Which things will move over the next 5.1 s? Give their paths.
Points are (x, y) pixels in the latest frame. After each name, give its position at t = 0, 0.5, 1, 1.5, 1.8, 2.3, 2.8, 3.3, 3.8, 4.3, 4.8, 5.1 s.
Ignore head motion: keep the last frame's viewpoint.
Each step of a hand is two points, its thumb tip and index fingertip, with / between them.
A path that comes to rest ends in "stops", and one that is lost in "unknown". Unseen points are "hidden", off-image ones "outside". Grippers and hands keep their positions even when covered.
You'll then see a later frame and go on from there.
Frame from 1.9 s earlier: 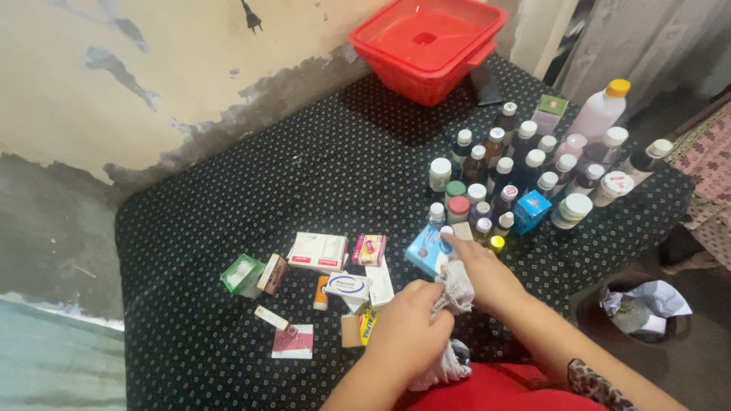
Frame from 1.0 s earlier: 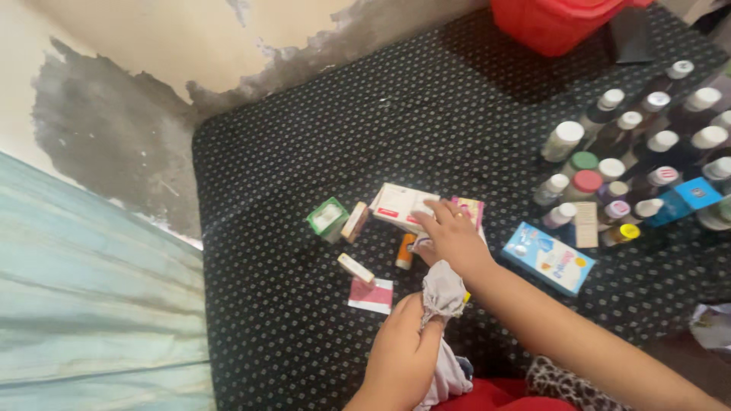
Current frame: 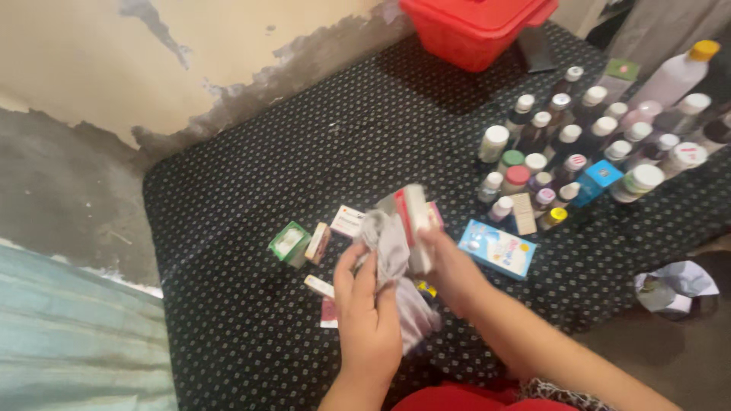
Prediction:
light grey cloth: (395, 268) (439, 204) (470, 200) (490, 244) (471, 238) (497, 201) (450, 196) (523, 319) (475, 316) (391, 337) (351, 352) (361, 336)
grey and red Healthmate box: (411, 226) (465, 272) (516, 219) (504, 193) (491, 194) (517, 198) (480, 244) (489, 221) (484, 238) (501, 241) stops
white Hinocam box with handwriting: (351, 223) (351, 223) (351, 223) (351, 223) (351, 223) (351, 223) (351, 223) (351, 223) (351, 223) (364, 228) (368, 219) (392, 204)
left hand: (387, 286)/(380, 251) (451, 231)/(427, 199) (493, 228)/(476, 205) (494, 205)/(491, 188) (451, 188)/(450, 168) (511, 212)/(510, 176) (460, 216)/(471, 195) (484, 262)/(506, 257) (442, 282)/(443, 265) (359, 311)/(362, 297) (320, 325)/(334, 311) (328, 318)/(336, 292)
right hand: (425, 236)/(405, 233) (474, 256)/(444, 254) (515, 233)/(493, 203) (539, 188)/(530, 146) (523, 193)/(509, 140) (566, 168)/(525, 140) (504, 267)/(493, 188) (492, 245)/(505, 191) (483, 266)/(476, 227) (377, 264)/(379, 236) (360, 244)/(372, 214) (383, 226)/(387, 212)

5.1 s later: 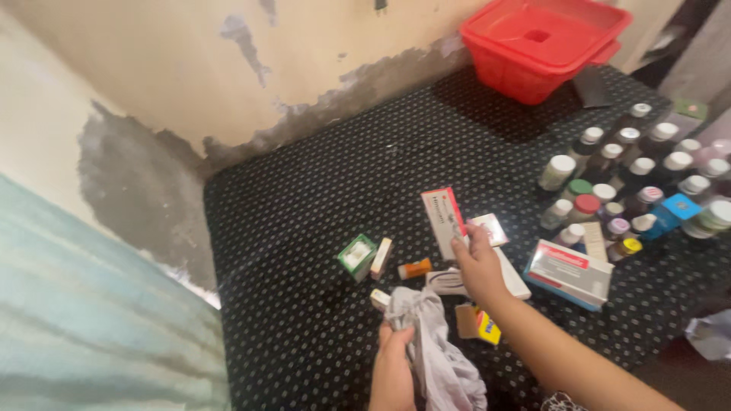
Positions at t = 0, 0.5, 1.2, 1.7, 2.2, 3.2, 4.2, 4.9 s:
light grey cloth: (436, 348) (414, 238) (509, 213) (642, 288) (605, 315) (484, 285) (440, 302) (459, 230)
white Hinocam box with handwriting: (447, 223) (457, 303) (577, 259) (613, 194) (587, 230) (569, 256) (577, 256) (577, 256)
yellow box with brown flap: (487, 325) (487, 325) (487, 325) (487, 325) hidden hidden (502, 288) hidden
left hand: (405, 327)/(407, 303) (426, 265)/(397, 239) (522, 223)/(494, 204) (627, 263)/(614, 236) (576, 237)/(563, 212) (465, 269)/(449, 250) (430, 287)/(417, 269) (454, 233)/(409, 204)
right hand: (451, 241)/(453, 228) (463, 308)/(444, 278) (597, 281)/(569, 226) (645, 222)/(617, 189) (613, 269)/(596, 199) (531, 297)/(525, 245) (495, 314)/(496, 239) (534, 270)/(491, 272)

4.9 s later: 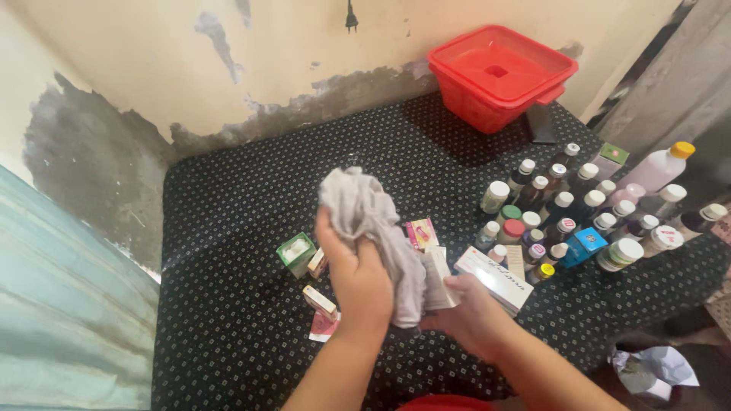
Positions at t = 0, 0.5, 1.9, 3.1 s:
light grey cloth: (375, 234) (439, 225) (462, 256) (481, 312)
white box with yellow side: (437, 280) (468, 271) (493, 299) (504, 267)
left hand: (368, 236)/(334, 205) (439, 251)/(422, 207) (461, 250)/(453, 238) (468, 291)/(464, 290)
right hand: (447, 283)/(412, 281) (488, 259)/(443, 251) (494, 279)/(485, 246) (496, 283)/(505, 255)

